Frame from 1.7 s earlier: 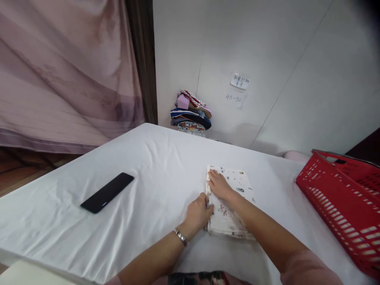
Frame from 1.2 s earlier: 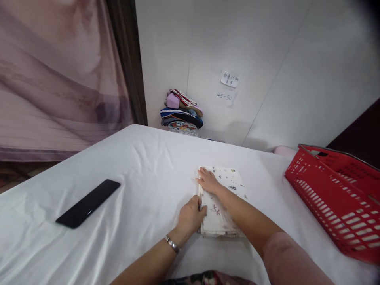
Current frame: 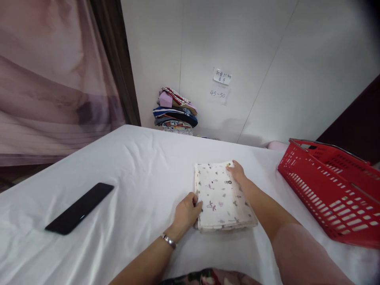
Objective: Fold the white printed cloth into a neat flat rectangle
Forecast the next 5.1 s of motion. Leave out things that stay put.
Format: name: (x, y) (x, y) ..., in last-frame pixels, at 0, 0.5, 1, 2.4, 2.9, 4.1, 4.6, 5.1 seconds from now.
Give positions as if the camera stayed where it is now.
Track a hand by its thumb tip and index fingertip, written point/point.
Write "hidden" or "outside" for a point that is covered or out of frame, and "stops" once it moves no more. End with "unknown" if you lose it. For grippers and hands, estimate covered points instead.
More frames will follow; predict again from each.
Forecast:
white printed cloth: (222, 195) (221, 190) (220, 190) (223, 191) (224, 191) (228, 192) (249, 196) (215, 200)
left hand: (199, 203)/(196, 204) (198, 199)/(197, 202) (200, 204)/(197, 203) (196, 213)/(203, 202) (207, 227)/(213, 209) (202, 204)/(214, 194) (219, 187)/(241, 164) (182, 182)/(185, 172)
right hand: (228, 166)/(233, 160) (227, 168)/(230, 161) (198, 180)/(196, 172) (252, 207)/(251, 199) (248, 204)/(246, 196) (259, 217)/(251, 195) (285, 186)/(282, 176) (217, 158)/(216, 156)

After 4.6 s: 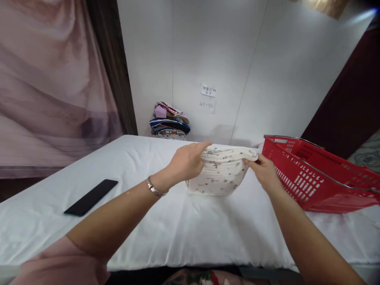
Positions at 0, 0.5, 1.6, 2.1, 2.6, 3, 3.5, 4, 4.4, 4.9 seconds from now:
white printed cloth: (220, 168) (202, 185) stops
left hand: (197, 161)/(211, 144) (175, 172)/(178, 165) (173, 185)/(178, 185) (170, 191)/(177, 187) unknown
right hand: (244, 160)/(245, 155) (203, 151)/(203, 151) (199, 201)/(197, 205) (198, 208)/(195, 205) (199, 207)/(195, 205) (199, 210)/(196, 205) (199, 203)/(199, 205) (199, 202)/(198, 203) (200, 201)/(199, 201) (198, 208)/(196, 200)

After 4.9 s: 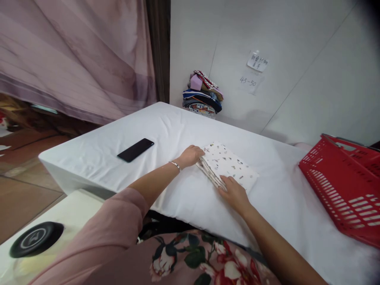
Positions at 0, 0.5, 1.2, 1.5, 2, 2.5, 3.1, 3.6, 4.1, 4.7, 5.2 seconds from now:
left hand: (199, 157)/(206, 156) (198, 158)/(205, 158) (193, 160)/(202, 157) (193, 162)/(203, 157) (193, 163)/(202, 156) (211, 164)/(213, 158) (202, 153)/(202, 150) (200, 159)/(198, 158) (213, 171)/(214, 162) (221, 165)/(216, 155) (206, 169)/(206, 160)
right hand: (221, 187)/(220, 178) (222, 188)/(218, 181) (224, 190)/(220, 181) (229, 201)/(223, 187) (232, 204)/(226, 192) (210, 195)/(209, 178) (234, 205)/(232, 191) (250, 183)/(256, 174) (232, 184)/(233, 174) (236, 167)/(239, 159) (236, 168)/(239, 162)

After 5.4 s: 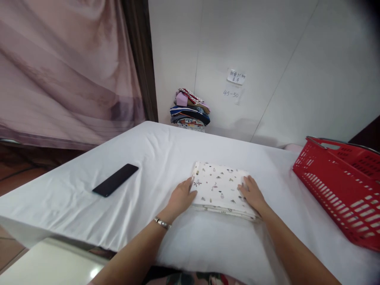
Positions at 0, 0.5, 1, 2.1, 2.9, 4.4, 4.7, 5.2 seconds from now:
white printed cloth: (222, 188) (221, 189) (227, 190) (230, 192) (228, 192) (224, 190) (224, 190) (227, 191)
left hand: (194, 191)/(192, 178) (197, 188)/(189, 178) (207, 198)/(198, 186) (206, 185)/(200, 191) (201, 185)/(198, 189) (198, 184)/(195, 187) (199, 183)/(195, 186) (202, 182)/(196, 174)
right hand: (240, 186)/(243, 178) (246, 193)/(252, 182) (253, 189)/(255, 181) (209, 186)/(204, 183) (211, 190)/(206, 184) (242, 176)/(246, 172) (256, 193)/(252, 192) (265, 195)/(259, 198)

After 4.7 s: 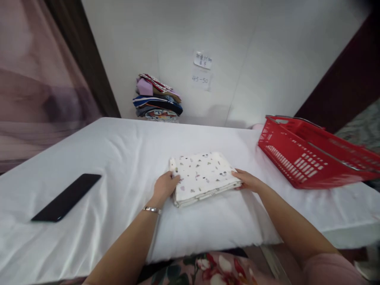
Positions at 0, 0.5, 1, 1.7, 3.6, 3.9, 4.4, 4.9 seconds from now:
white printed cloth: (203, 177) (204, 177) (205, 175) (205, 176) hidden (215, 157) (215, 164) (215, 165)
left hand: (178, 176)/(175, 181) (180, 175)/(173, 168) (187, 198)/(189, 193) (181, 206)/(190, 197) (180, 181)/(176, 170) (185, 174)/(182, 166) (200, 154)/(196, 153) (201, 151)/(195, 151)
right hand: (231, 173)/(228, 173) (239, 172)/(234, 177) (239, 175)/(243, 180) (231, 180)/(233, 182) unknown

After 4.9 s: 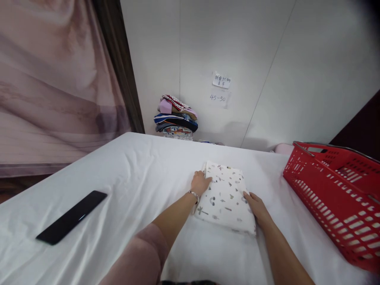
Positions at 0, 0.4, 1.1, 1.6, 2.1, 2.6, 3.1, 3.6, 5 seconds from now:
left hand: (211, 178)/(204, 176) (210, 174)/(206, 172) (206, 170)/(206, 171) (210, 166)/(207, 168) (206, 168)/(204, 171) (209, 187)/(203, 190) (204, 185)/(200, 188) (209, 173)/(205, 176) (204, 167)/(201, 169)

